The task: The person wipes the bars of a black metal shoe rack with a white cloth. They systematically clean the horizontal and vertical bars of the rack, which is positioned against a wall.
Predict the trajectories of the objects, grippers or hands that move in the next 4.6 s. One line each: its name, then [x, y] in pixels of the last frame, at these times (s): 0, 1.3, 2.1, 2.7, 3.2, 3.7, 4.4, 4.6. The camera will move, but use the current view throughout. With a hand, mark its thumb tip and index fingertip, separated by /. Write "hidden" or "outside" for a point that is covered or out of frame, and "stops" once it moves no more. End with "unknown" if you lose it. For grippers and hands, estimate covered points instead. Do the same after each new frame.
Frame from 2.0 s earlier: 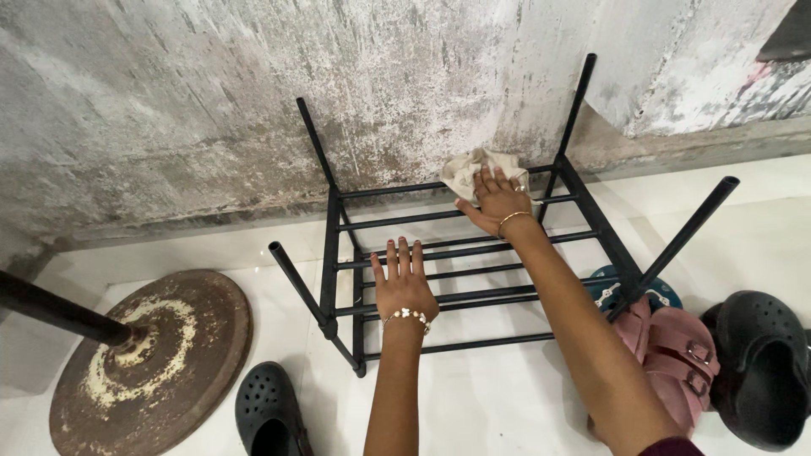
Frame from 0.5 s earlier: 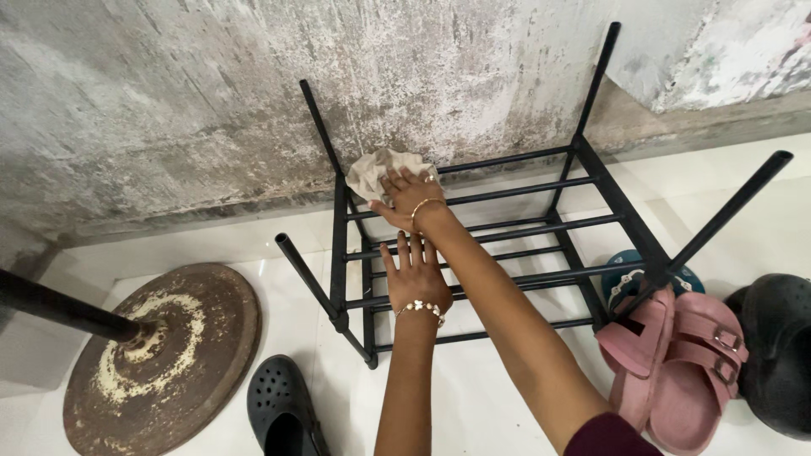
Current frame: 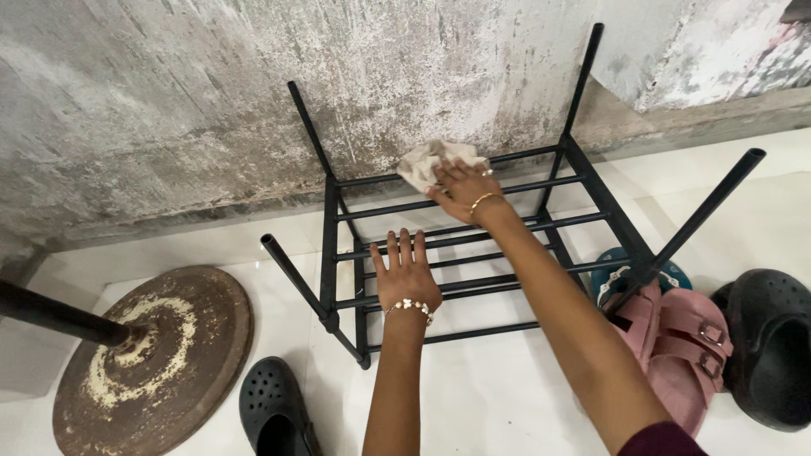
white cloth: [437, 166] [436, 168] [374, 176] [439, 166] [523, 151] [496, 154] [403, 172] [388, 174]
right hand: [430, 194]/[436, 168] [419, 199]/[432, 169] [362, 207]/[370, 178] [439, 194]/[438, 167] [527, 168]/[529, 149] [475, 180]/[486, 160] [387, 202]/[394, 178] [367, 204]/[376, 181]

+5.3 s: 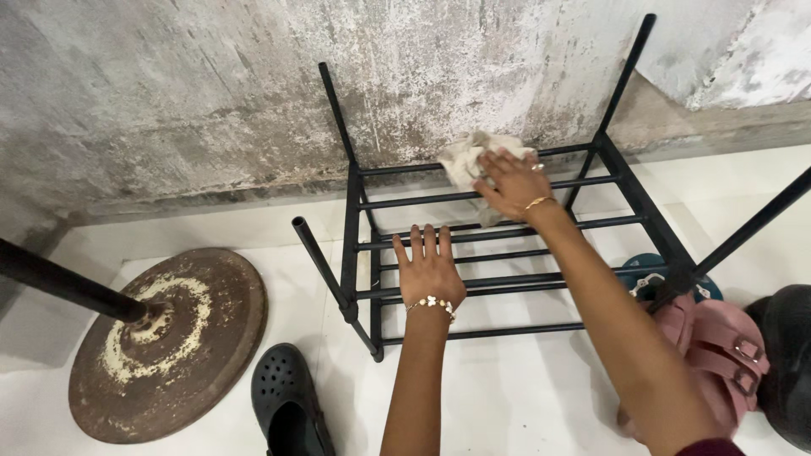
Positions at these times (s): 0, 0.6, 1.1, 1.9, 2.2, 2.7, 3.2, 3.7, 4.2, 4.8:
white cloth: [484, 160] [564, 152] [510, 157] [399, 167] [398, 167] [443, 164] [501, 159] [562, 151] [525, 155] [441, 161]
right hand: [475, 185]/[481, 157] [556, 171]/[567, 143] [496, 188]/[507, 159] [382, 202]/[395, 168] [397, 199]/[402, 169] [445, 193]/[448, 165] [505, 181]/[506, 155] [564, 163]/[564, 142] [519, 178]/[525, 153] [433, 190]/[441, 167]

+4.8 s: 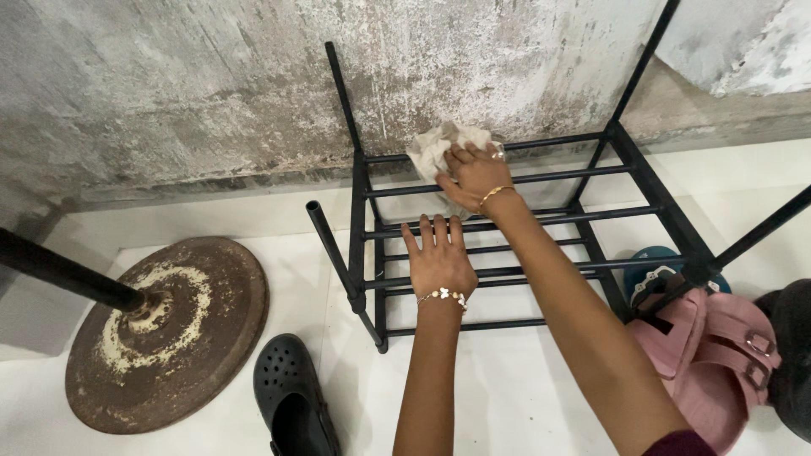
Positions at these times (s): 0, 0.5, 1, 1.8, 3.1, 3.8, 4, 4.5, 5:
white cloth: [450, 149] [413, 156] [428, 155] [547, 146] [438, 155] [418, 156] [439, 156] [514, 150] [567, 146]
right hand: [441, 180]/[449, 156] [394, 184]/[409, 156] [428, 179]/[431, 154] [550, 163]/[550, 139] [429, 183]/[438, 154] [412, 187]/[420, 159] [434, 183]/[440, 157] [515, 172]/[516, 146] [563, 160]/[571, 141]

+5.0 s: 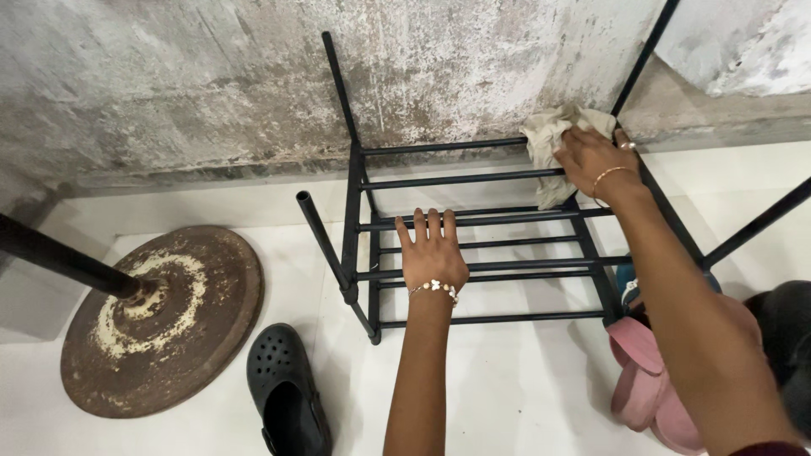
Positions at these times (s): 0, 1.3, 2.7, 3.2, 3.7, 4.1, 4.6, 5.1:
white cloth: [564, 139] [408, 148] [536, 146] [538, 139] [534, 142] [584, 97] [635, 22] [605, 93]
right hand: [559, 153]/[568, 135] [400, 176]/[407, 152] [538, 151]/[543, 145] [527, 150]/[526, 131] [549, 137]/[544, 136] [593, 101]/[582, 87] [639, 53]/[639, 38] [603, 124]/[600, 100]

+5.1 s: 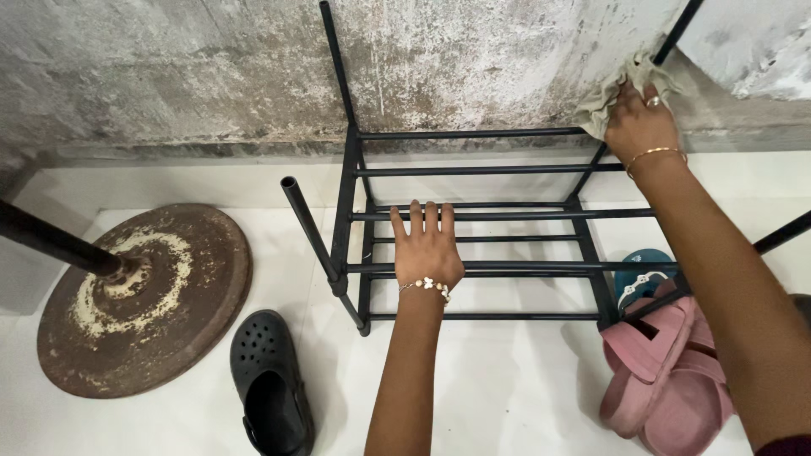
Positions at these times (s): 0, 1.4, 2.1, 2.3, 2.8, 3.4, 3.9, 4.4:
white cloth: [623, 91] [630, 89] [625, 116] [621, 129] [649, 163] [671, 204] [648, 178] [629, 147]
right hand: [618, 124]/[618, 98] [625, 113]/[629, 100] [630, 146]/[629, 132] [629, 163]/[627, 152] [643, 196]/[646, 180] [658, 229]/[663, 218] [648, 204]/[648, 186] [632, 174]/[631, 159]

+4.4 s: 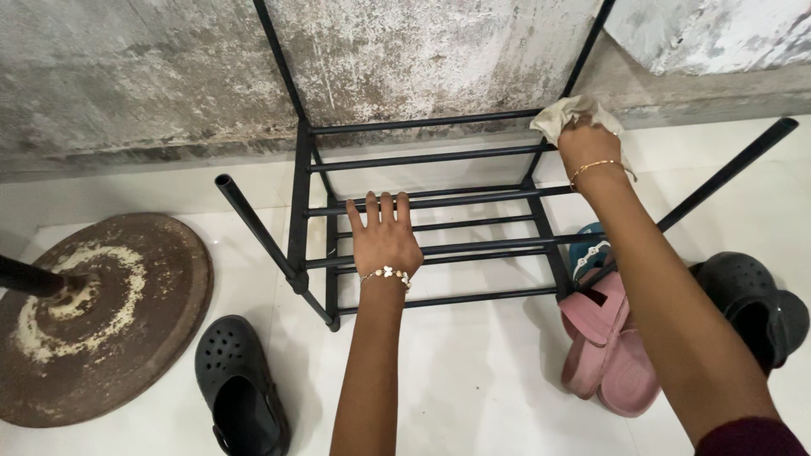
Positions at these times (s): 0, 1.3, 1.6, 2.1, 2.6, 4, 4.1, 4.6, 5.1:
white cloth: [574, 122] [582, 125] [597, 148] [628, 189] [620, 175] [571, 96] [567, 95] [578, 107] [584, 141]
left hand: [402, 232]/[398, 195] [408, 227]/[401, 193] [402, 233]/[400, 194] [403, 230]/[400, 193] [400, 232]/[398, 194] [443, 260]/[403, 191] [456, 263]/[401, 191] [464, 257]/[404, 188] [461, 250]/[405, 186]
right hand: [578, 148]/[577, 134] [594, 161]/[591, 151] [595, 181]/[598, 162] [610, 216]/[612, 205] [591, 205]/[589, 200] [575, 128]/[570, 125] [577, 130]/[572, 123] [583, 134]/[583, 136] [578, 170]/[576, 169]

